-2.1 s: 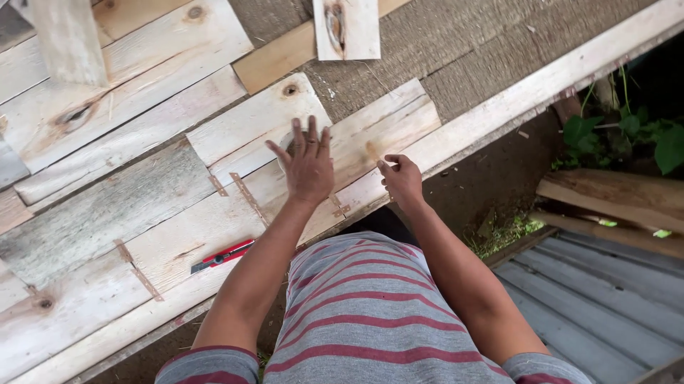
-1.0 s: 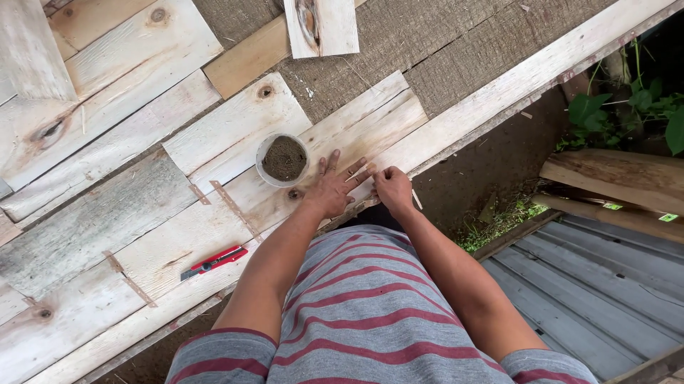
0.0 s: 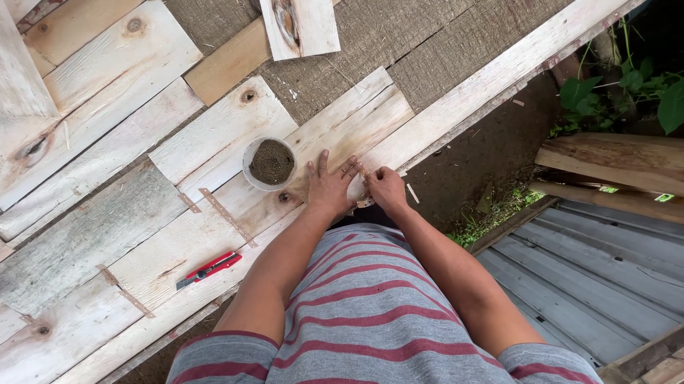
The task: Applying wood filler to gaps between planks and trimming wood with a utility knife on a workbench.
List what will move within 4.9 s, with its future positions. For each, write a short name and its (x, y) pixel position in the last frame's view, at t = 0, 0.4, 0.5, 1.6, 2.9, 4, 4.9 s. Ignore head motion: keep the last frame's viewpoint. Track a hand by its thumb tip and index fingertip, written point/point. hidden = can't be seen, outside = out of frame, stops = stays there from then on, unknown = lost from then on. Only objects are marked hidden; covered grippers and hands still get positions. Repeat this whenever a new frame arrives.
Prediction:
red utility knife: (210, 270) (210, 270) (210, 270) (210, 270) (210, 270) (208, 261) (377, 147)
left hand: (354, 204)/(359, 163) (355, 215)/(360, 168) (356, 219)/(362, 171) (360, 220)/(367, 176) (360, 211)/(361, 171) (244, 277)/(235, 276) (357, 192)/(351, 182)
right hand: (366, 174)/(367, 184) (368, 177)/(371, 185) (365, 177)/(371, 185) (373, 183)/(376, 185) (352, 157)/(363, 151) (220, 266)/(211, 259) (380, 159)/(381, 146)

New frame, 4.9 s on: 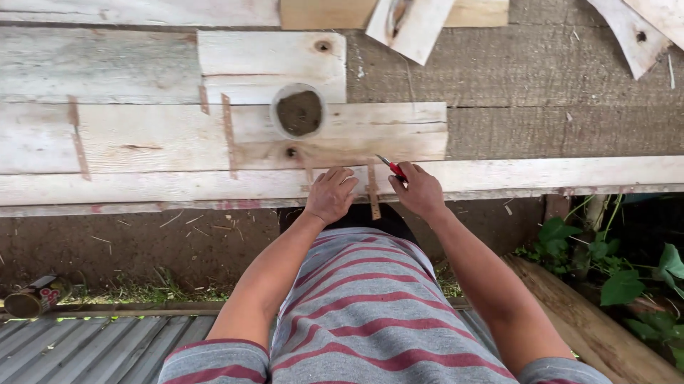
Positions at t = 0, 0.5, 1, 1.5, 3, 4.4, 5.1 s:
clear plastic cup with brown filling: (298, 112) (298, 112) (298, 112) (298, 112) (299, 114) (95, 115) outside
red utility knife: (395, 170) (389, 185) (388, 185) (406, 185) (326, 138) (130, 126) (24, 134)
strip of brown paper tape: (373, 194) (373, 195) (374, 187) (375, 195) (259, 155) (59, 156) outside
left hand: (354, 195)/(355, 183) (366, 207)/(370, 199) (375, 198)/(373, 199) (372, 198)/(372, 197) (274, 164)/(270, 153) (80, 156)/(76, 136) outside
right hand: (392, 180)/(399, 171) (392, 195)/(399, 186) (393, 194)/(398, 186) (409, 195)/(414, 185) (309, 128)/(322, 126) (113, 127)/(128, 121) (5, 132)/(27, 123)

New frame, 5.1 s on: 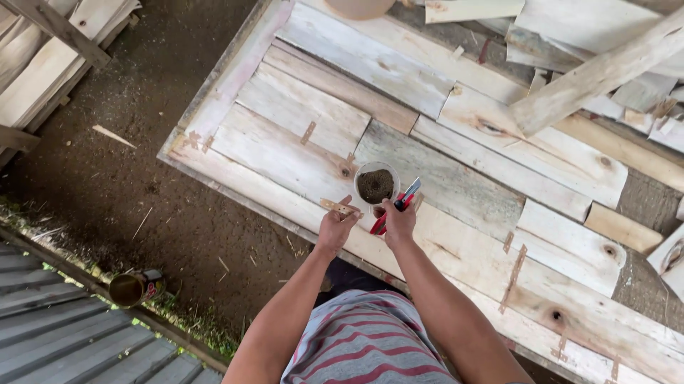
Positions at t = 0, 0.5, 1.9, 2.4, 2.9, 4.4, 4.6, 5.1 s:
clear plastic cup with brown filling: (375, 185) (349, 147) (343, 130) stops
red utility knife: (397, 206) (366, 166) (374, 170) stops
strip of brown paper tape: (338, 207) (313, 155) (328, 136) (333, 141) (330, 139) (343, 152) (342, 155) (318, 185)
left hand: (356, 215)/(353, 199) (330, 165)/(328, 150) (328, 121)/(330, 123) (326, 124)/(329, 124) (331, 126)/(335, 129) (346, 148)/(339, 102) (346, 148)/(342, 102) (305, 168)/(315, 154)
right hand: (386, 199)/(395, 198) (354, 157)/(362, 160) (331, 155)/(336, 149) (350, 158)/(342, 141) (327, 150)/(328, 153) (342, 151)/(340, 160) (341, 159)/(339, 168) (315, 194)/(308, 201)

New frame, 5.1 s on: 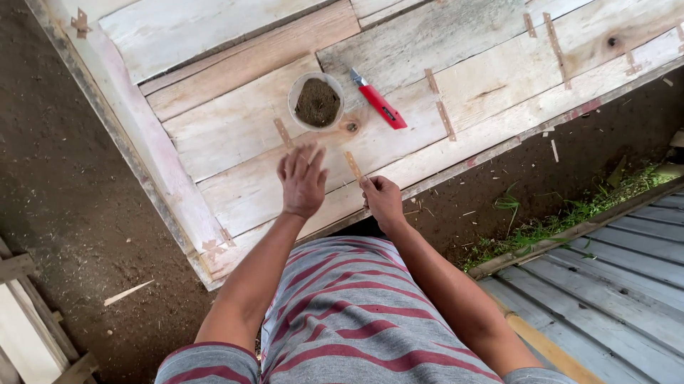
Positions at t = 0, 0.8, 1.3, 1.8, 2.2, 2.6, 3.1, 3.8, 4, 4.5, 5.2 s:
red utility knife: (378, 101) (378, 101) (378, 101) (378, 101) (378, 101) (378, 101) (378, 101) (378, 101) (378, 101) (371, 91) (362, 189)
strip of brown paper tape: (355, 169) (343, 196) (344, 202) (346, 204) (344, 205) (345, 204) (345, 202) (352, 206) (357, 201) (347, 202) (346, 199)
left hand: (328, 168)/(323, 148) (330, 198)/(334, 175) (342, 213)/(345, 187) (342, 220)/(346, 190) (342, 221)/(345, 189) (344, 220)/(344, 186) (342, 210)/(340, 181) (346, 197)/(343, 199) (344, 197)/(344, 194) (333, 211)/(334, 201) (348, 204)/(336, 202)
right hand: (363, 178)/(361, 188) (351, 203)/(350, 212) (353, 205)/(353, 214) (350, 206)/(350, 215) (349, 206)/(350, 216) (351, 206)/(352, 216) (351, 206)/(349, 218) (362, 196)/(360, 207) (367, 188)/(370, 193) (378, 116)/(384, 88) (382, 192)/(372, 185)

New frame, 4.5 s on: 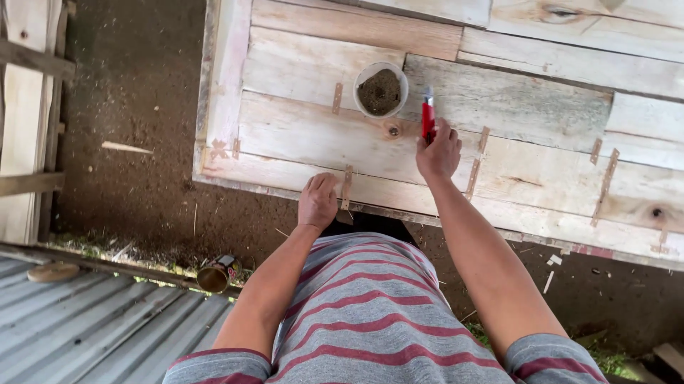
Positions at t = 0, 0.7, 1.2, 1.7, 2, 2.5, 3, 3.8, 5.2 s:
red utility knife: (427, 115) (365, 188) (381, 193) (368, 191) (368, 191) (371, 191) (386, 196) (347, 149) (357, 146)
left hand: (331, 189)/(337, 182) (346, 192)/(338, 183) (341, 191)/(335, 179) (350, 187)/(338, 180) (350, 187)/(341, 184) (347, 195)/(341, 186) (350, 199)/(345, 192) (341, 199)/(337, 185) (328, 188)/(332, 175)
right hand: (419, 140)/(439, 121) (380, 201)/(375, 190) (396, 205)/(391, 194) (383, 203)/(377, 191) (382, 202)/(378, 192) (385, 201)/(381, 192) (390, 208)/(389, 191) (341, 172)/(361, 166) (343, 172)/(371, 168)

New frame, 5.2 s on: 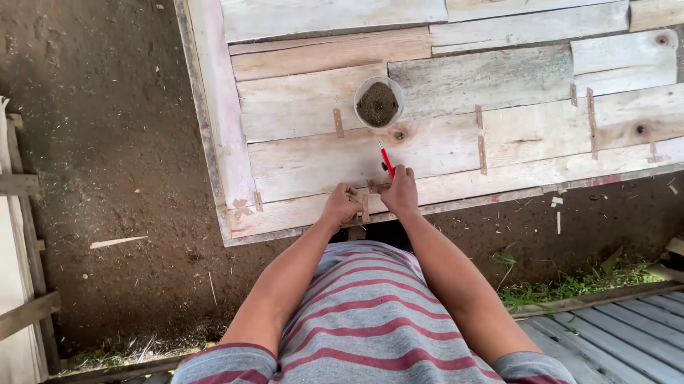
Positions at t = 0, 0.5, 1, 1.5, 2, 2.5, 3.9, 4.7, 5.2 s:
red utility knife: (387, 161) (417, 163) (429, 170) stops
strip of brown paper tape: (364, 205) (367, 194) (382, 174) (379, 162) (372, 134) (376, 106) (380, 107) (382, 123) (366, 123)
left hand: (359, 209)/(356, 196) (367, 194)/(360, 186) (383, 160)/(378, 159) (376, 145)/(372, 144) (366, 119)/(362, 120) (370, 91)/(368, 93) (377, 137)/(380, 110) (368, 100)/(362, 107) (355, 113)/(349, 106)
right hand: (368, 190)/(392, 177) (404, 179)/(422, 173) (387, 169)/(393, 165) (384, 166)/(385, 168) (396, 147)/(395, 150) (383, 123)/(384, 119) (383, 126)/(383, 124) (389, 123)/(387, 121) (376, 126)/(374, 118)

